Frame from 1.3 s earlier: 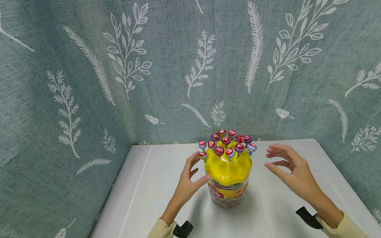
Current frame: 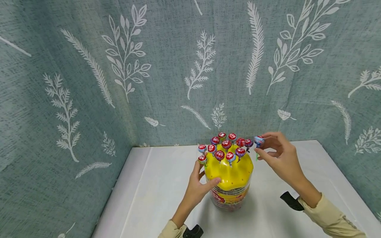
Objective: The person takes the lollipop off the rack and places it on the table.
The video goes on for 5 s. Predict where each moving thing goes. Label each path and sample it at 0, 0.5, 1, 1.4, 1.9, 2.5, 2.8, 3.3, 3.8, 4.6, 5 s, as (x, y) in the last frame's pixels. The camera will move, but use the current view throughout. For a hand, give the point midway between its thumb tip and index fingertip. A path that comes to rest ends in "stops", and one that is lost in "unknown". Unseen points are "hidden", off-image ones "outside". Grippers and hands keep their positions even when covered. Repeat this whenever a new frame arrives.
right hand: (252, 144) (251, 138) (248, 140) (244, 142) (245, 148) (242, 151) (243, 152) (243, 148) (245, 140) (242, 139) (241, 143)

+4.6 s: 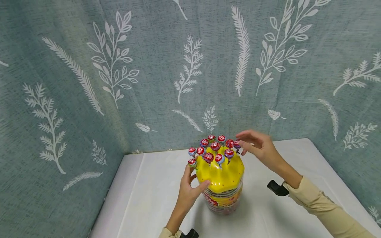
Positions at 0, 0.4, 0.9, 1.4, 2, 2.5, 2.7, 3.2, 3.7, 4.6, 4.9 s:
purple wrapped lollipop: (238, 145) (238, 144) (242, 136) (246, 132) (249, 135) (249, 141) (248, 142) (247, 148) (247, 154) stops
right hand: (233, 141) (232, 145) (237, 137) (241, 133) (242, 135) (242, 140) (243, 142) (241, 148) (242, 153) stops

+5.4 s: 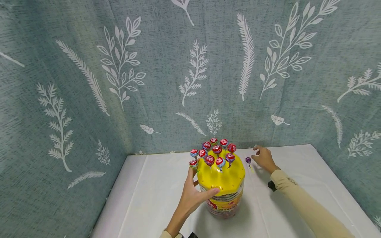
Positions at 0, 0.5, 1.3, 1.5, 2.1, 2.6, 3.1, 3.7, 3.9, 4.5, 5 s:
red wrapped lollipop: (232, 149) (232, 149) (232, 149) (232, 149) (232, 149) (232, 149) (232, 149) (235, 144) (239, 140) (247, 138) (251, 140)
right hand: (247, 152) (248, 143) (250, 136) (250, 136) (242, 144) (231, 150) (226, 150) (229, 145) (233, 141) (242, 141) (247, 141)

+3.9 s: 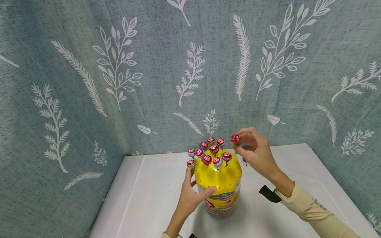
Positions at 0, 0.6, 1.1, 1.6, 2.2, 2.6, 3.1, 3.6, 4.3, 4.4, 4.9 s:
red wrapped lollipop: (235, 139) (243, 138) (248, 139) (252, 140) (255, 142) (256, 145) (257, 148) (256, 151) (255, 155) (255, 156) (256, 159)
right hand: (230, 141) (239, 140) (243, 140) (247, 141) (249, 143) (250, 145) (252, 148) (251, 151) (251, 155) (251, 156) (251, 159)

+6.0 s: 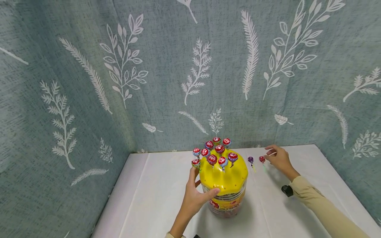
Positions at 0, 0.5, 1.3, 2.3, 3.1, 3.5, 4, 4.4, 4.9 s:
purple wrapped lollipop: (233, 158) (233, 158) (233, 158) (233, 158) (233, 156) (242, 149) (255, 145) (262, 145) (267, 144)
right hand: (259, 151) (256, 147) (247, 148) (228, 158) (227, 158) (235, 150) (249, 147) (256, 147) (261, 146)

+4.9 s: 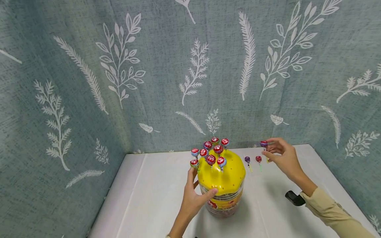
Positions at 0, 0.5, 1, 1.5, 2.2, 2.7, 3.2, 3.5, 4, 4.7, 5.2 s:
purple wrapped lollipop: (264, 144) (265, 146) (265, 149) (266, 152) (269, 158) (268, 158) (268, 159) (268, 159) (268, 159) hidden hidden
right hand: (258, 146) (260, 148) (261, 151) (262, 153) (265, 159) (264, 159) (265, 157) (264, 153) (258, 147) (245, 142) (238, 141)

